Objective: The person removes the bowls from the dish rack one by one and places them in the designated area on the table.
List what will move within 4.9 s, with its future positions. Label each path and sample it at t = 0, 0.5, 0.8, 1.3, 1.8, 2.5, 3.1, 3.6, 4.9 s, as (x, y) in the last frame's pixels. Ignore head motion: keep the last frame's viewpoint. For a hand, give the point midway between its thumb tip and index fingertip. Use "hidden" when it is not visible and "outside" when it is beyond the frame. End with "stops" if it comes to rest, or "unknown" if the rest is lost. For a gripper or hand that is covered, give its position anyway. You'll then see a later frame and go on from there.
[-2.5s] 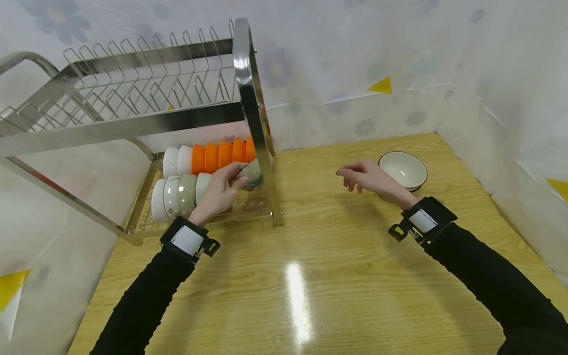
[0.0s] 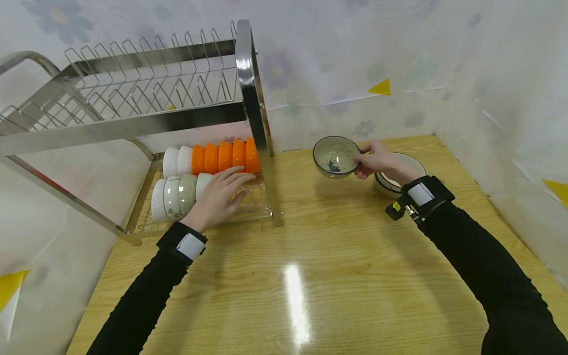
gray-green bowl with blue pattern: (336, 157) (367, 152) (384, 151) (402, 160) (406, 163) stops
pale bowl with dark rim: (203, 183) (203, 183) (203, 183) (203, 183) (203, 183) (203, 183) (203, 183) (203, 183) (211, 195)
left hand: (253, 185) (247, 186) (246, 185) (244, 185) (242, 186) (241, 186) (241, 187) (238, 188) (208, 176)
right hand: (354, 162) (384, 159) (400, 158) (418, 163) (422, 167) (423, 172) (422, 176) (423, 177) (405, 148)

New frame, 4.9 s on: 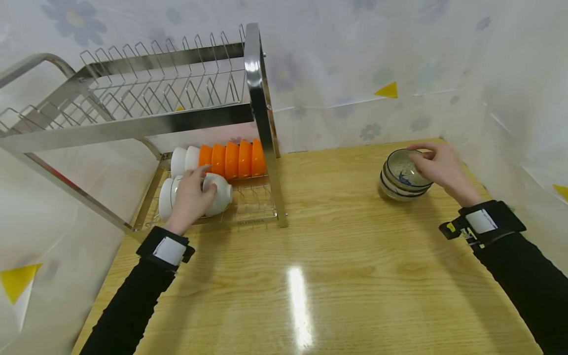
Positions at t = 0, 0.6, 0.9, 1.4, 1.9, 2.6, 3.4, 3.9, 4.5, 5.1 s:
pale bowl with dark rim: (218, 193) (218, 193) (217, 194) (218, 193) (218, 194) (220, 192) (225, 186) (240, 176) (257, 177) (275, 176)
left hand: (214, 176) (211, 179) (213, 182) (215, 186) (214, 186) (215, 187) (220, 181) (235, 178) (256, 176) (268, 185)
right hand: (410, 151) (409, 153) (410, 154) (409, 155) (409, 156) (406, 158) (395, 161) (371, 171) (332, 178) (295, 178)

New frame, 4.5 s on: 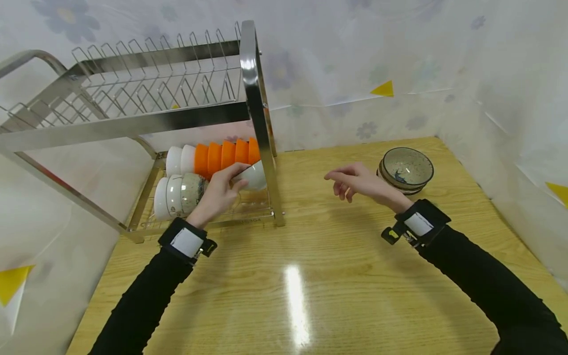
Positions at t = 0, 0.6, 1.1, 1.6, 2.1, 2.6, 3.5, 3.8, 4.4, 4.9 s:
pale bowl with dark rim: (254, 177) (271, 175) (278, 174) (302, 177) (333, 185) (350, 185) (353, 183) (354, 184) (359, 181) (359, 180)
left hand: (252, 175) (265, 184) (273, 187) (265, 186) (255, 192) (252, 194) (251, 196) (248, 197) unknown
right hand: (329, 177) (292, 177) (291, 182) (317, 189) (348, 197) (363, 197) (364, 197) (365, 197) (369, 193) (369, 193)

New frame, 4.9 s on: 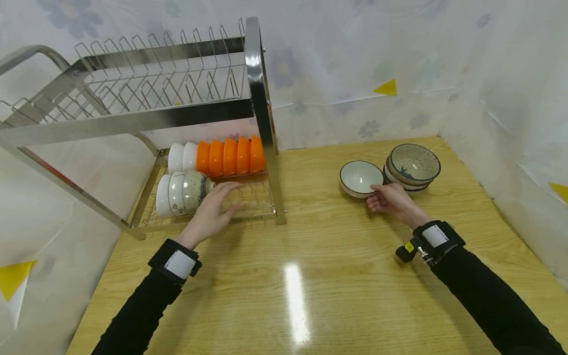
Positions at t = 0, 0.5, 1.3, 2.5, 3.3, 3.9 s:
gray-green bowl with blue pattern: (197, 190) (200, 190) (200, 191) (201, 191) (212, 181) (243, 171)
left hand: (243, 195) (204, 182) (189, 182) (196, 188) (208, 179) (238, 176)
right hand: (371, 192) (374, 198) (370, 199) (374, 179) (376, 176) (361, 174)

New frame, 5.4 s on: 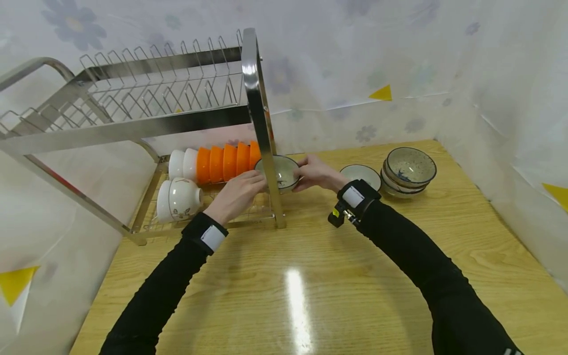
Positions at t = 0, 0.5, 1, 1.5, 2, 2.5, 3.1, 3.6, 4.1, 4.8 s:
gray-green bowl with blue pattern: (279, 173) (296, 169) (324, 161) (348, 162) (358, 168) (359, 170) (360, 176) stops
left hand: (267, 188) (264, 183) (254, 183) (250, 185) unknown
right hand: (295, 178) (313, 170) (348, 163) (365, 166) (375, 158) (374, 153) (366, 157) stops

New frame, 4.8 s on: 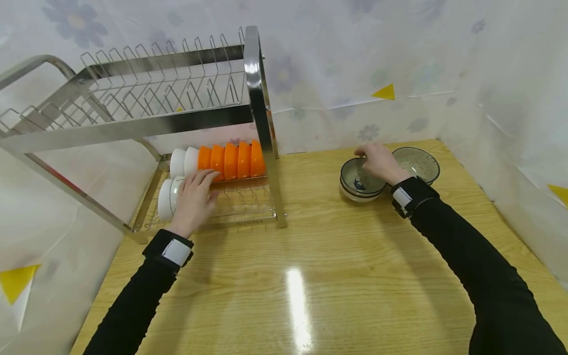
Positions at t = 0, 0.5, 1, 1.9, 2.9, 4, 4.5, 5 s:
white bowl with floral sprig: (177, 190) (177, 190) (190, 194) (188, 196) (188, 196) (197, 186) (215, 175) (238, 169)
left hand: (220, 183) (203, 179) (195, 180) (181, 182) (181, 188) (190, 180) (209, 173) (236, 172)
right hand: (365, 158) (365, 156) (365, 157) (367, 159) (366, 161) (366, 160) (363, 160) (352, 159)

